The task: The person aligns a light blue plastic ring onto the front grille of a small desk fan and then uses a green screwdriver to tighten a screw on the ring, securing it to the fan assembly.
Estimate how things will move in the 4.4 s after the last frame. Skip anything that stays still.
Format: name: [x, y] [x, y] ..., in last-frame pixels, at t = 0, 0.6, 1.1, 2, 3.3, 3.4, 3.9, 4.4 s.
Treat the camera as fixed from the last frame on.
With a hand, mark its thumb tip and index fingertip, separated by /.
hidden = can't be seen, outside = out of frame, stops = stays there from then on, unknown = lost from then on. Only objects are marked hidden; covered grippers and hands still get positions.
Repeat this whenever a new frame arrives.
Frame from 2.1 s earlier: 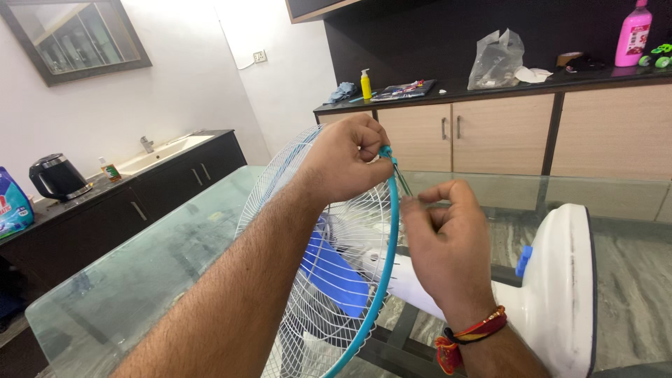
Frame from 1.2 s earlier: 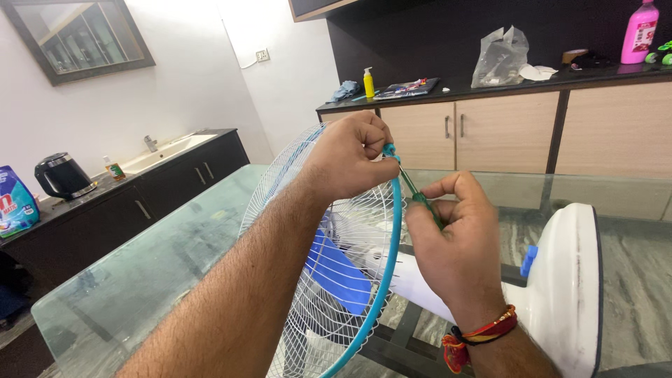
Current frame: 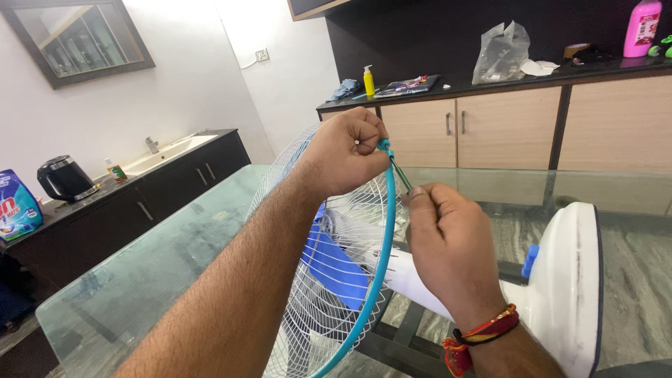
right hand: [413, 197]/[403, 211] [423, 192]/[417, 190] [419, 184]/[426, 182] [410, 192]/[422, 190] [408, 186]/[408, 199] [404, 194]/[414, 195] [401, 195]/[402, 192] [416, 194]/[410, 168]

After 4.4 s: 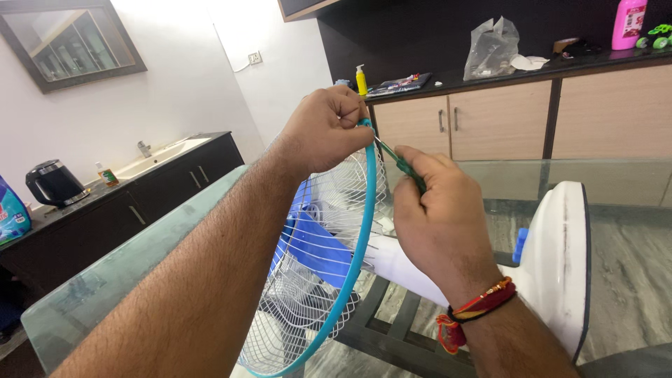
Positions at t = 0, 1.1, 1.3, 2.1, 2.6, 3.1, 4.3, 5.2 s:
right hand: [405, 174]/[398, 148] [395, 177]/[405, 180] [397, 179]/[403, 175] [394, 176]/[399, 180] [392, 179]/[391, 182] [389, 180]/[399, 176] [411, 161]/[407, 193] [414, 155]/[413, 176]

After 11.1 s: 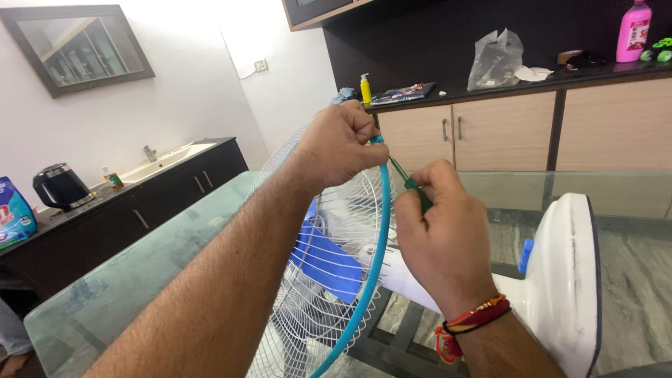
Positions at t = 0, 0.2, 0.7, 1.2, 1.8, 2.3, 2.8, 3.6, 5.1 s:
green screwdriver: [411, 184] [403, 183] [422, 175] [420, 172] [413, 181] [413, 175] [412, 182] stops
right hand: [409, 190]/[409, 191] [408, 190]/[402, 201] [426, 173]/[423, 164] [422, 182]/[426, 175] [415, 193]/[426, 178] [421, 179]/[422, 187] [407, 192]/[416, 183] [412, 192]/[413, 184] [410, 192]/[415, 190]

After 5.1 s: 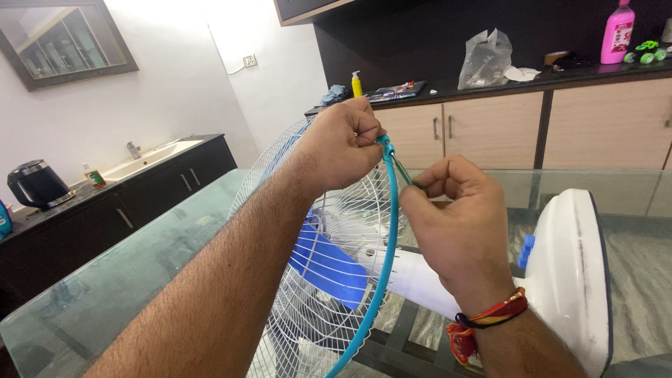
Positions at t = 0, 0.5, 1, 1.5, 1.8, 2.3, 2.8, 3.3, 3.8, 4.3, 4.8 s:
right hand: [405, 189]/[410, 188] [427, 175]/[418, 188] [410, 181]/[411, 187] [427, 174]/[417, 186] [412, 182]/[414, 175] [420, 172]/[418, 177] [411, 190]/[412, 184] [408, 179]/[411, 185] [406, 187]/[409, 177] [414, 181]/[410, 184] [425, 170]/[419, 179]

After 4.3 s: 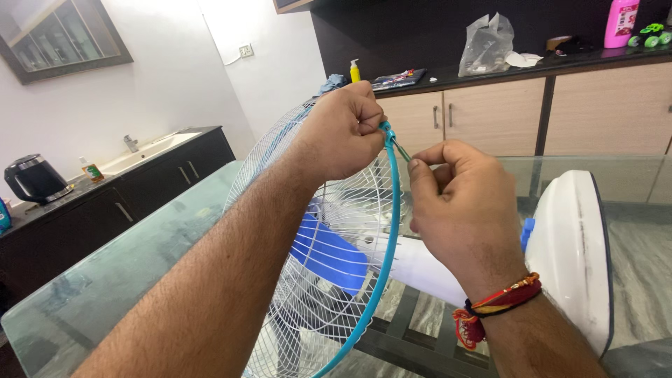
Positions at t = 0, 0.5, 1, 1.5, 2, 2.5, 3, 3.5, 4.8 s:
green screwdriver: [407, 159] [420, 171] [408, 163] [406, 163] [404, 163] [416, 175] [408, 161] [410, 166] [483, 108]
left hand: [376, 139]/[349, 136] [376, 139]/[350, 136] [387, 138]/[350, 136] [382, 142]/[351, 138] [380, 143]/[351, 138] [381, 144]/[350, 139] [380, 140]/[348, 136] [383, 135]/[345, 133] [386, 175]/[386, 135]
right hand: [414, 166]/[410, 170] [426, 155]/[419, 165] [410, 173]/[407, 168] [409, 169]/[409, 175] [404, 170]/[407, 177] [415, 171]/[423, 169] [415, 163]/[412, 160] [404, 182]/[404, 159] [500, 125]/[476, 105]

